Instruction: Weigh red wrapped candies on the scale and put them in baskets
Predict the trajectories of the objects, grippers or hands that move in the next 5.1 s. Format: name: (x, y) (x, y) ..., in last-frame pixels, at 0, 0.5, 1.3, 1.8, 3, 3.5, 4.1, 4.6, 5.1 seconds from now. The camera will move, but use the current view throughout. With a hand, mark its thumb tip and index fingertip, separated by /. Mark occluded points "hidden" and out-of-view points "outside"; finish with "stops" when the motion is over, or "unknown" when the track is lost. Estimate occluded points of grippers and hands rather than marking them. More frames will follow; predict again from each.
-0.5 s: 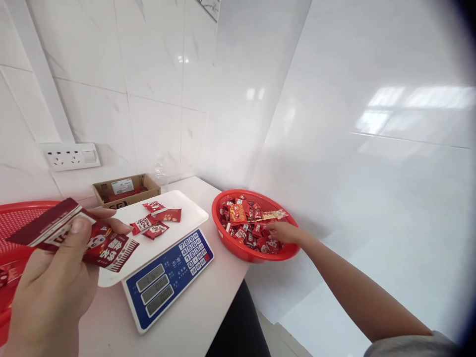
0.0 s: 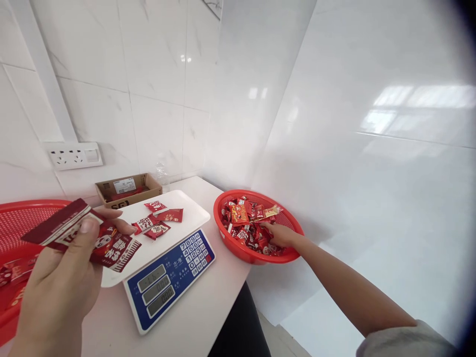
long maroon snack packet with cartoon figure: (86, 236) (83, 238) (76, 240) (39, 253) (52, 247) (49, 249) (76, 246) (192, 191) (256, 180)
plain red candy packet: hidden hidden (246, 209) (169, 225) (170, 228) (173, 233) (175, 232) stops
right hand: (264, 237)/(262, 229) (264, 231)/(261, 216) (241, 210)/(240, 210) (168, 227)/(168, 208) (168, 226)/(168, 217) (169, 228)/(169, 222) (135, 239)/(126, 237) (178, 195)/(174, 199) (251, 177)/(246, 176)

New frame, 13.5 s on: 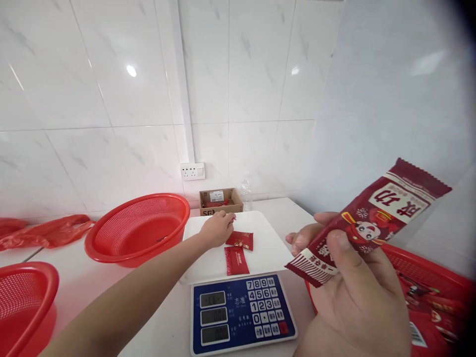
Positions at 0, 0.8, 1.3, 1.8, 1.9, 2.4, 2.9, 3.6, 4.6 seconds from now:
long maroon snack packet with cartoon figure: (370, 224) (377, 225) (364, 223) (362, 223) (363, 223) (351, 220) (234, 232) (217, 234) (239, 234)
plain red candy packet: (237, 261) (237, 261) (237, 261) (240, 270) (238, 275) (165, 218) hidden hidden hidden
red candy packet with gold print: (241, 240) (206, 211) hidden hidden hidden hidden hidden hidden hidden
left hand: (237, 231)/(236, 222) (210, 217)/(208, 210) (199, 226)/(199, 215) (244, 285)/(252, 272) (240, 283)/(250, 277) (169, 214)/(171, 206) (206, 223)/(218, 216) (200, 213)/(204, 228) (237, 249)/(234, 267)
right hand: (329, 227)/(319, 220) (338, 230)/(326, 223) (327, 228)/(315, 222) (324, 227)/(314, 223) (324, 228)/(316, 223) (317, 227)/(306, 220) (224, 233)/(223, 245) (219, 235)/(229, 239) (240, 213)/(233, 227)

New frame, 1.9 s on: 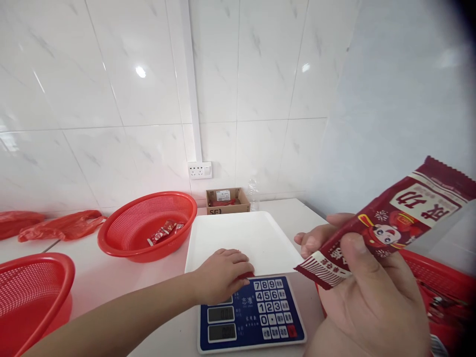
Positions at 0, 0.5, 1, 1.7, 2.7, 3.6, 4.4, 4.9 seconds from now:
long maroon snack packet with cartoon figure: (387, 225) (373, 222) (244, 231) (226, 232) (248, 232) (245, 238) (224, 221) (225, 224)
plain red candy packet: (246, 274) (173, 215) hidden hidden hidden hidden hidden hidden
left hand: (247, 282)/(257, 277) (177, 211)/(179, 203) (215, 221)/(227, 215) (209, 211)/(213, 226) (247, 248)/(243, 266) (245, 250)/(245, 269) (227, 228)/(242, 233) (220, 225)/(227, 246)
right hand: (342, 229)/(332, 224) (334, 228)/(322, 220) (233, 231)/(232, 243) (228, 233)/(237, 238) (250, 211)/(242, 225) (242, 220)/(231, 227) (229, 226)/(229, 237) (228, 229)/(228, 243)

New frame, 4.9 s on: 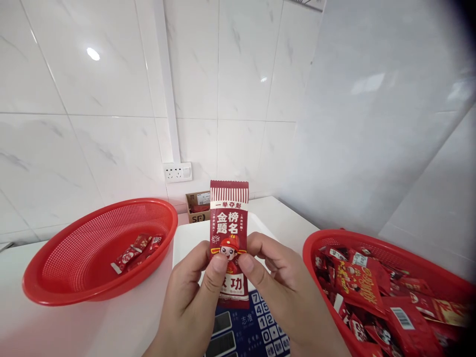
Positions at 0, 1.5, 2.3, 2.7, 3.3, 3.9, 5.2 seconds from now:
long maroon snack packet with cartoon figure: (229, 244) (233, 247) (230, 242) (236, 238) (234, 236) (235, 235) (239, 237)
left hand: (228, 249)/(233, 272) (225, 248)/(231, 271) (221, 241)/(225, 272) (229, 246)/(226, 277) (224, 240)/(225, 275) (224, 243)/(226, 277) (229, 247)/(231, 276)
right hand: (236, 252)/(234, 268) (238, 244)/(238, 274) (236, 248)/(241, 275) (240, 241)/(242, 270) (237, 242)/(233, 268) (239, 236)/(239, 267) (241, 238)/(244, 272)

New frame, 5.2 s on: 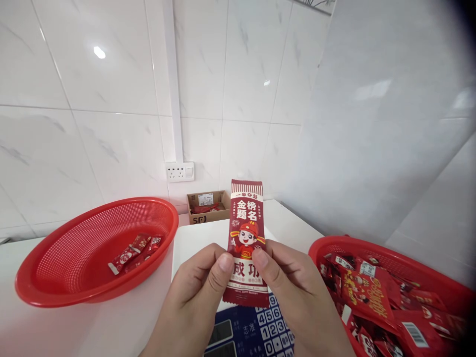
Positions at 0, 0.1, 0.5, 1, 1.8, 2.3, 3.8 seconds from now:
long maroon snack packet with cartoon figure: (247, 242) (248, 243) (250, 244) (251, 242) (255, 239) (255, 241) (259, 262)
left hand: (237, 253)/(237, 285) (237, 251)/(239, 283) (242, 258)/(242, 285) (245, 266)/(248, 285) (269, 289)/(268, 282) (271, 298)/(267, 291) (253, 264)/(262, 281)
right hand: (250, 244)/(252, 281) (250, 244)/(252, 280) (248, 246)/(254, 281) (253, 245)/(253, 281) (261, 242)/(261, 278) (261, 243)/(264, 281) (258, 265)/(245, 248)

